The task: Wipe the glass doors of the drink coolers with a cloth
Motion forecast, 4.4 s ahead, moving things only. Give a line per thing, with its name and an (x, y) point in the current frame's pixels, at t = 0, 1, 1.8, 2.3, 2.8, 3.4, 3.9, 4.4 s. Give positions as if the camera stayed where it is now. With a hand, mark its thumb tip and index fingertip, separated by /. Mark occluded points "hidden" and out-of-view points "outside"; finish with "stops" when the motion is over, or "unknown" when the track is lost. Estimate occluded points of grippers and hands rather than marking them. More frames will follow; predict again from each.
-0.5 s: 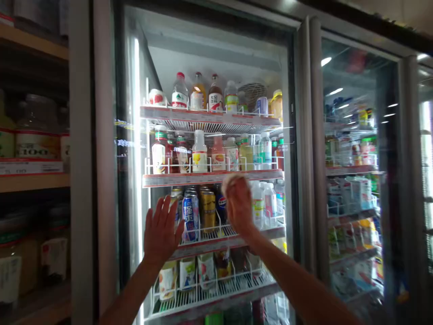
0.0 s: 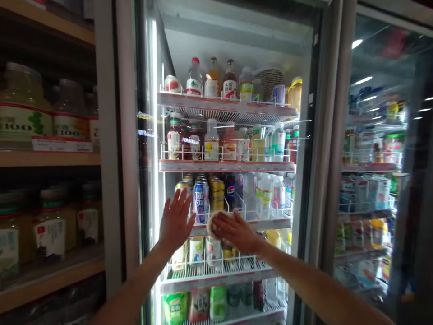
beige cleaning cloth: (216, 224) (200, 209) (238, 228) (284, 200) (297, 185) (275, 172) (291, 148) (308, 143)
left hand: (193, 214)/(191, 197) (154, 250)/(147, 230) (212, 217)/(211, 201) (213, 217)/(211, 201) (214, 217)/(211, 201) (206, 214)/(208, 197) unknown
right hand: (226, 219)/(214, 211) (205, 222)/(192, 213) (247, 226)/(238, 216) (277, 212)/(277, 198) (277, 199)/(280, 184) (266, 182)/(264, 169) (290, 153)/(289, 146) (288, 154)/(295, 141)

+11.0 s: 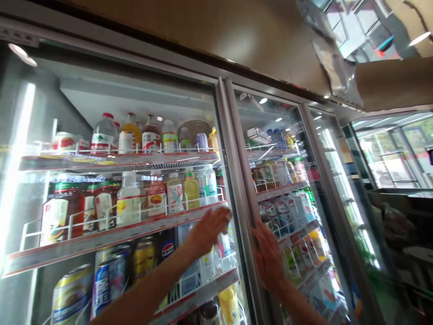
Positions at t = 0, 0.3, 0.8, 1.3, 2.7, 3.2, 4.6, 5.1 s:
beige cleaning cloth: (225, 219) (224, 240) (179, 207) (95, 191) hidden (121, 214) (223, 204) (236, 257)
left hand: (215, 232)/(227, 214) (210, 244)/(223, 225) (176, 226)/(186, 208) (129, 210)/(129, 192) unknown
right hand: (255, 245)/(250, 229) (248, 246)/(242, 231) (220, 236)/(215, 221) (200, 212)/(198, 198) (203, 213)/(200, 201) (204, 214)/(201, 200) (271, 253)/(265, 233) (265, 263)/(259, 243)

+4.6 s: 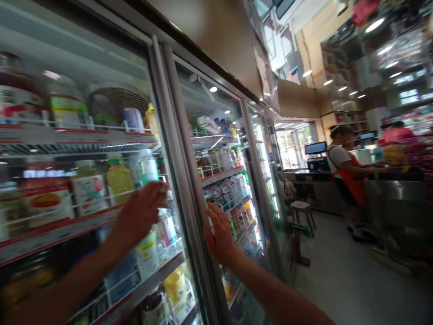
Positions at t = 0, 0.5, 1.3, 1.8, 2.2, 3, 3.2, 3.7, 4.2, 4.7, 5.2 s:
beige cleaning cloth: (161, 193) (177, 243) (156, 206) (116, 225) (48, 232) (101, 203) (122, 177) (50, 223) outside (94, 226) outside
left hand: (160, 221)/(173, 202) (167, 242)/(183, 222) (147, 234)/(163, 213) (10, 282)/outside outside outside outside unknown
right hand: (208, 228)/(203, 212) (203, 239)/(198, 223) (175, 243)/(169, 229) (123, 227)/(133, 202) (59, 236)/(44, 219) (92, 216)/(84, 208) (106, 192)/(96, 174) unknown

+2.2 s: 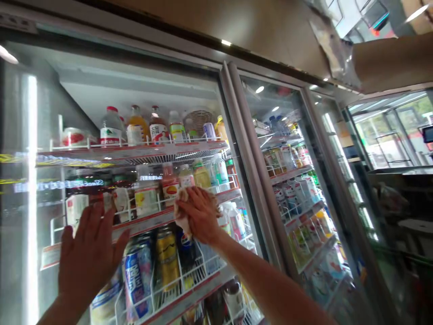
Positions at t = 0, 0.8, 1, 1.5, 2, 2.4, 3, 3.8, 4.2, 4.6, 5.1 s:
beige cleaning cloth: (184, 207) (206, 191) (216, 172) (186, 201) (147, 238) (203, 207) (96, 213) (192, 203) (236, 185) (239, 198) (217, 225)
left hand: (129, 229)/(112, 207) (123, 234)/(107, 212) (126, 232)/(109, 211) (100, 273)/(83, 251) (100, 272)/(83, 250) (104, 269)/(85, 249) outside outside outside (128, 297)/(117, 277) (132, 293)/(126, 272)
right hand: (188, 210)/(182, 198) (202, 200)/(197, 194) (208, 183)/(201, 170) unknown

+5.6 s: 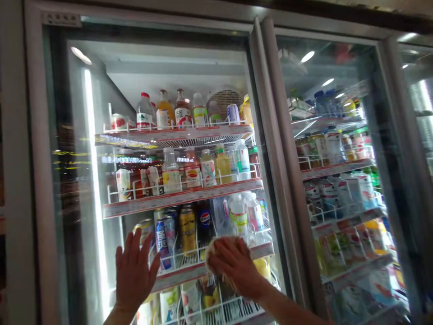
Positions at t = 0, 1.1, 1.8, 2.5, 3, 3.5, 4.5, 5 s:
beige cleaning cloth: (219, 253) (188, 234) (222, 196) (196, 215) (219, 185) (248, 145) (184, 174) (153, 163)
right hand: (230, 245)/(219, 235) (201, 241)/(193, 223) (212, 215)/(212, 196) (204, 223)/(197, 211) (227, 194)/(219, 179) (229, 168)/(230, 152) (184, 198)/(180, 178) (221, 190)/(218, 178)

